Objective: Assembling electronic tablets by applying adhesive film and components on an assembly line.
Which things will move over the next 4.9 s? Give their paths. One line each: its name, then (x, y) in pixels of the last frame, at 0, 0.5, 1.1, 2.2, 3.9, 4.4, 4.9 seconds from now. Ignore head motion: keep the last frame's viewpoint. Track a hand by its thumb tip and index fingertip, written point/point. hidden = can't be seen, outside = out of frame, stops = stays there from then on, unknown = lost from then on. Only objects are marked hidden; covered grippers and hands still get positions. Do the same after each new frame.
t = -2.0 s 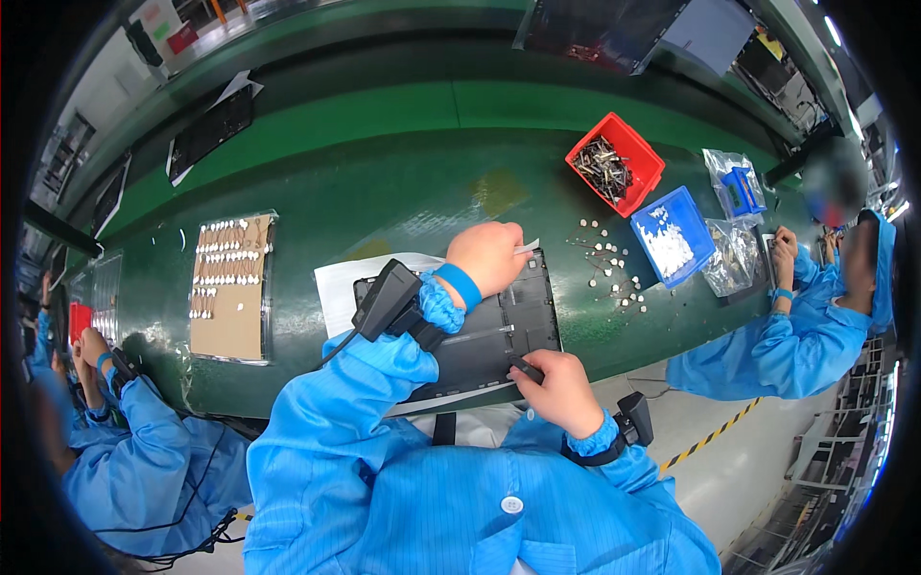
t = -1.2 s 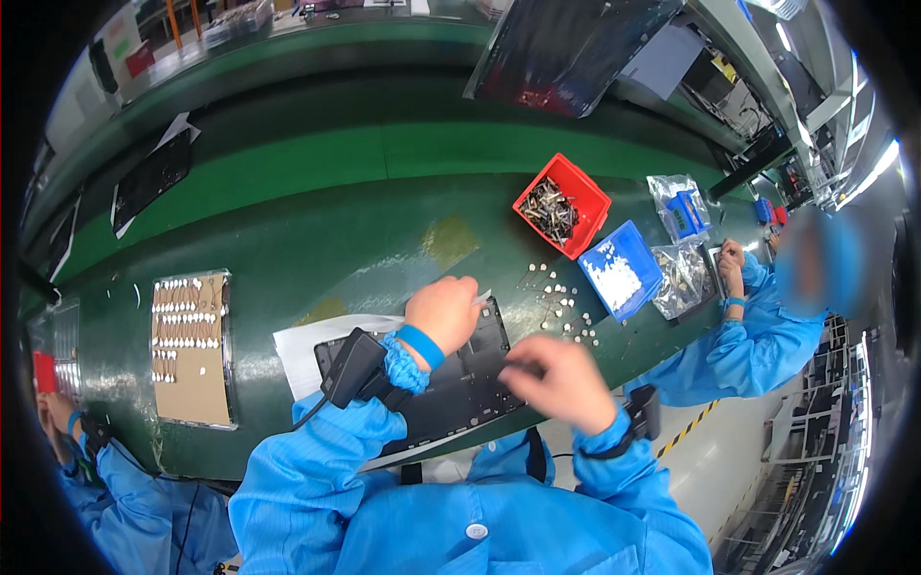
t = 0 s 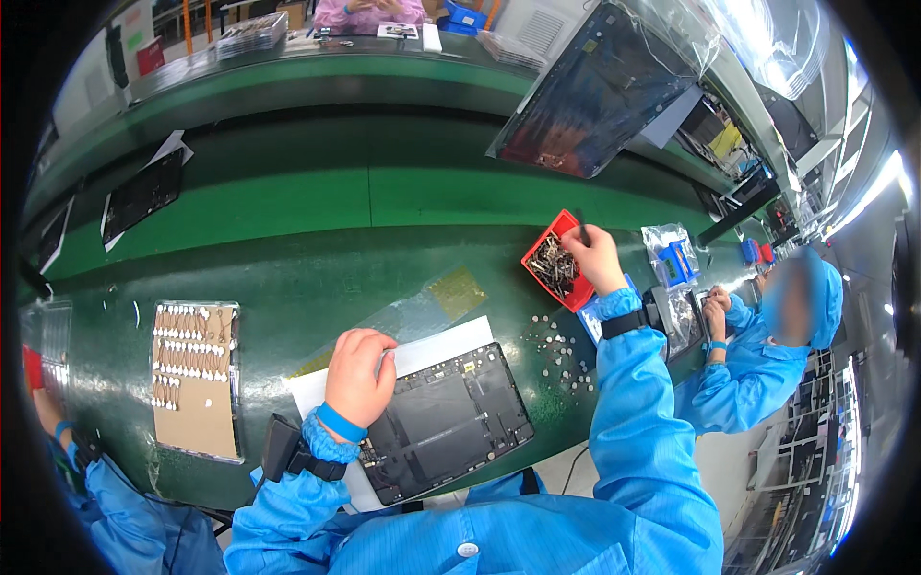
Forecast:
black tweezers: (583, 230) (520, 423) (517, 389) (514, 330) (415, 338) stops
left hand: (387, 358)/(388, 347) (456, 385)/(462, 373) (468, 418)/(459, 408) (377, 397)/(367, 365) unknown
right hand: (565, 240)/(567, 240) (476, 413)/(476, 405) (476, 410)/(473, 404) (503, 339)/(516, 338) (390, 344)/(399, 335) stops

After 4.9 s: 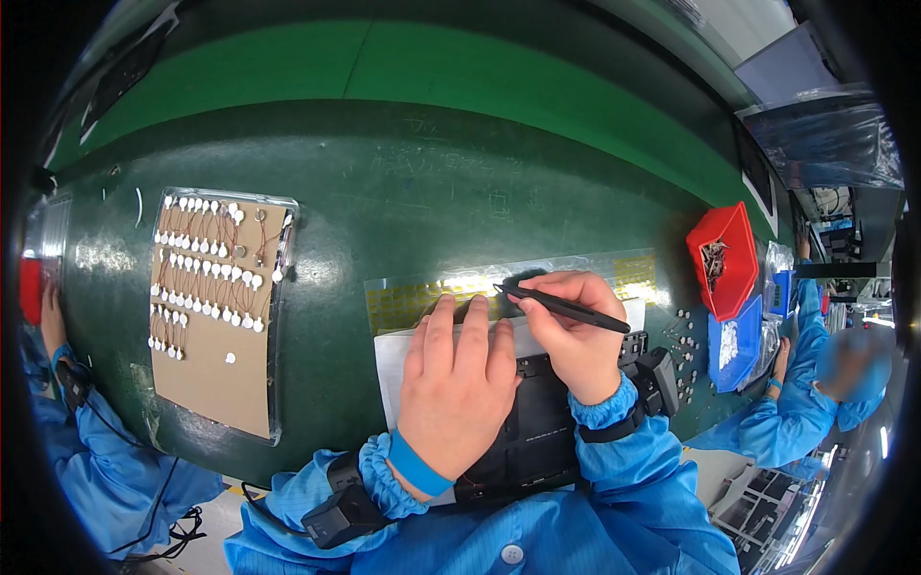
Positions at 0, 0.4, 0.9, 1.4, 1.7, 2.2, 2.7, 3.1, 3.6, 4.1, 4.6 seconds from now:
black tablet housing: (525, 420) (525, 420) (525, 420) (525, 420) (525, 420) (525, 420) (525, 420) (525, 420) (534, 396) (537, 393) (560, 414)
white foam sheet: (390, 362) (390, 362) (390, 362) (390, 362) (390, 362) (390, 362) (390, 362) (390, 362) (396, 339) (403, 346) (585, 310)
black tweezers: (564, 308) (642, 332) (642, 359) (636, 361) (634, 362) (638, 362) (631, 362) (631, 366) (641, 378) (637, 372) (658, 425)
right hand: (525, 305)/(542, 293) (606, 330)/(623, 317) (620, 355)/(630, 348) (614, 357)/(624, 350) (613, 360)/(621, 352) (610, 358)/(620, 350) (607, 357)/(615, 350) (602, 358)/(610, 349) (632, 377)/(633, 372) (612, 374)/(629, 361) (635, 415)/(654, 400)

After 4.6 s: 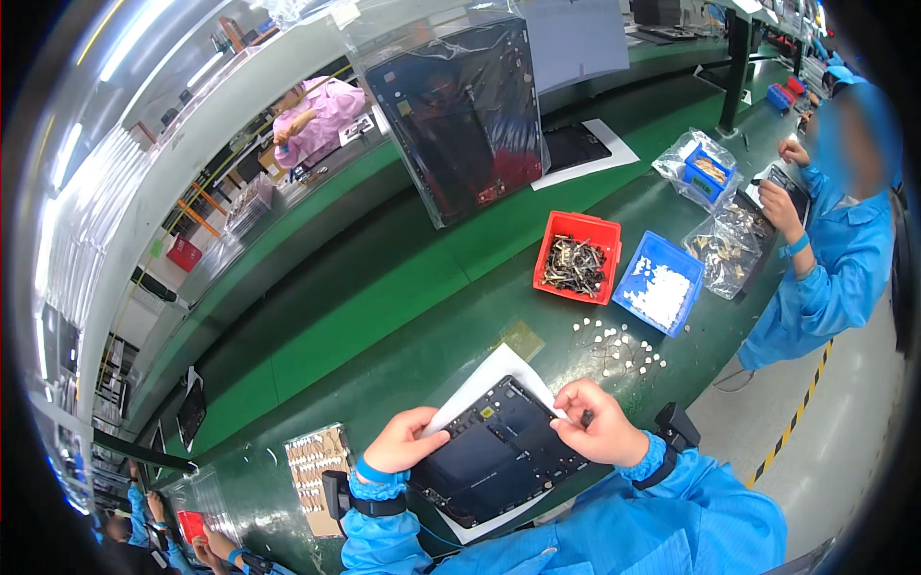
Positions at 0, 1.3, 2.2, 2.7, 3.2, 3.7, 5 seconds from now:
black tablet housing: (492, 453) (344, 293) stops
black tablet housing: (573, 147) (573, 147) (450, 233) (297, 324) (479, 492) (514, 469) (546, 450)
white foam sheet: (468, 392) (254, 409) stops
white foam sheet: (619, 152) (619, 152) (486, 250) (361, 308) (465, 413) (396, 485) (420, 479)
black tweezers: (587, 418) (601, 429) (595, 445) (656, 391) (690, 390) (585, 479) (598, 272)
left hand: (447, 438)/(451, 422) (509, 186)/(505, 174) (354, 216)/(356, 213) (197, 315)/(193, 300) (471, 433)/(480, 408) (535, 398)/(521, 394) (543, 384)/(533, 384)
right hand: (555, 425)/(556, 408) (583, 430)/(586, 419) (573, 436)/(575, 427) (659, 387)/(659, 371) (655, 387)/(659, 381) (565, 490)/(567, 486) (590, 285)/(594, 279)

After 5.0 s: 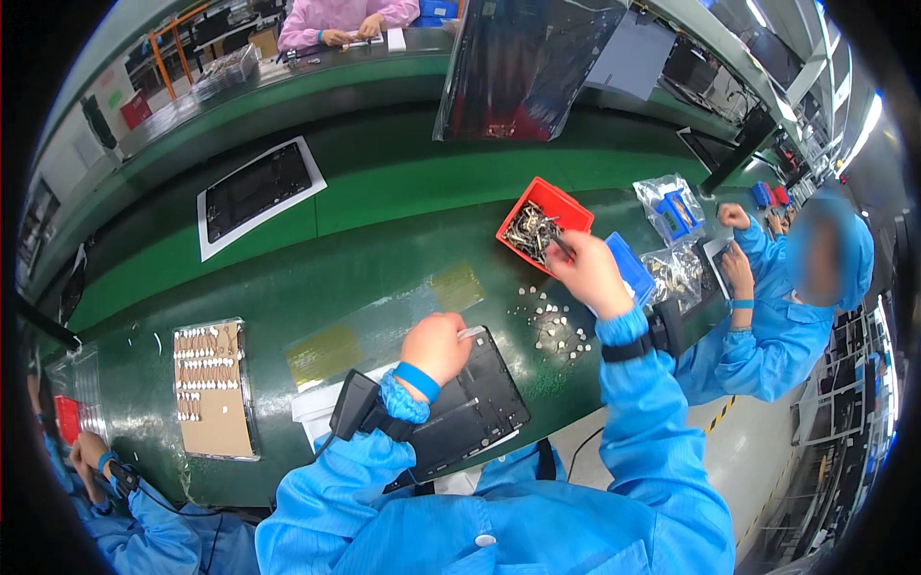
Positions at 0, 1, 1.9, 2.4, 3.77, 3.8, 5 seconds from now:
white foam sheet: (315, 408) (329, 375) stops
black tweezers: (563, 247) (561, 200) (540, 209) (578, 226) (464, 312) (462, 314) (503, 294)
left hand: (470, 338)/(459, 336) (400, 358)/(399, 341) (399, 357)/(398, 344) (400, 357)/(399, 343) (455, 362)/(466, 342) (456, 360)/(467, 340) (365, 359)/(355, 327)
right hand: (551, 256)/(556, 252) (546, 218)/(550, 216) (537, 230)/(542, 227) (543, 246)/(547, 248) (465, 326)/(473, 320) (464, 326)/(472, 320) (475, 298)/(481, 305)

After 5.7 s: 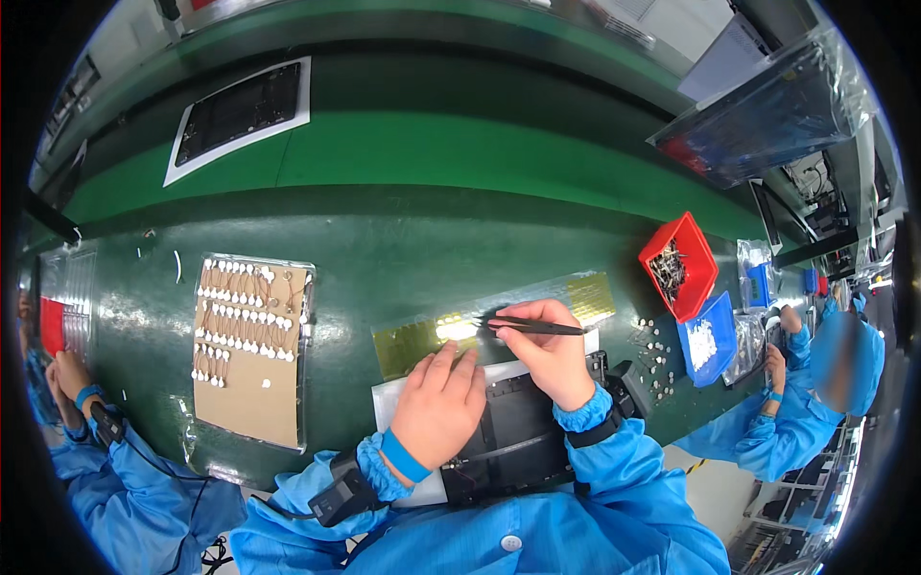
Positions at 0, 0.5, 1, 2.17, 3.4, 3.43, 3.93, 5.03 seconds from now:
white foam sheet: (387, 402) (387, 402) (387, 402) (387, 402) (387, 402) (387, 402) (387, 402) (388, 374)
black tweezers: (535, 326) (529, 335) (530, 337) (601, 376) (598, 378) (598, 378) (596, 382) (654, 426)
right hand: (502, 331)/(510, 317) (499, 337)/(511, 329) (498, 339)/(510, 331) (576, 376)/(587, 370) (569, 378)/(579, 370) (570, 377)/(580, 370) (566, 378)/(576, 373) (632, 416)/(654, 413)

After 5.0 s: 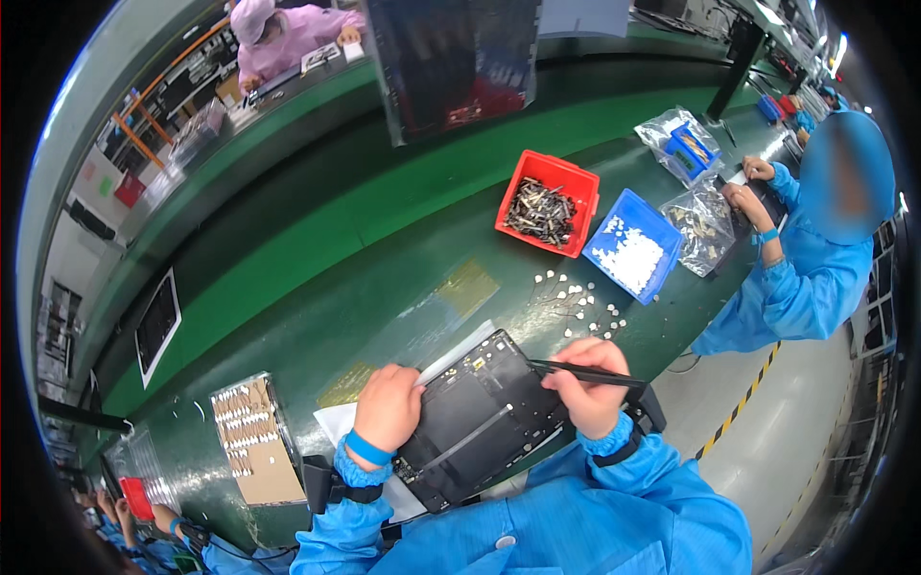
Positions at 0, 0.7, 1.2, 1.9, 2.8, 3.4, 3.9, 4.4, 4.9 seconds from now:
black tablet housing: (472, 421) (477, 430) (482, 439) (345, 212) (316, 222) (290, 225) stops
white foam sheet: (334, 423) (448, 381) (466, 389) (340, 140) (366, 187) (262, 286) stops
black tweezers: (587, 372) (651, 352) (654, 351) (653, 355) (652, 350) (658, 331) (662, 318) stops
left hand: (418, 391)/(413, 379) (426, 410)/(418, 396) (451, 421)/(437, 415) (326, 175)/(320, 180) (263, 250)/(259, 252) (86, 361)/(92, 340) (253, 469)/(245, 465) (256, 458)/(251, 458) (253, 457)/(251, 458)
right hand: (555, 373)/(576, 360) (631, 347)/(647, 341) (636, 344)/(647, 341) (632, 347)/(642, 343) (627, 345)/(635, 338) (638, 325)/(642, 323) (644, 311)/(642, 308) stops

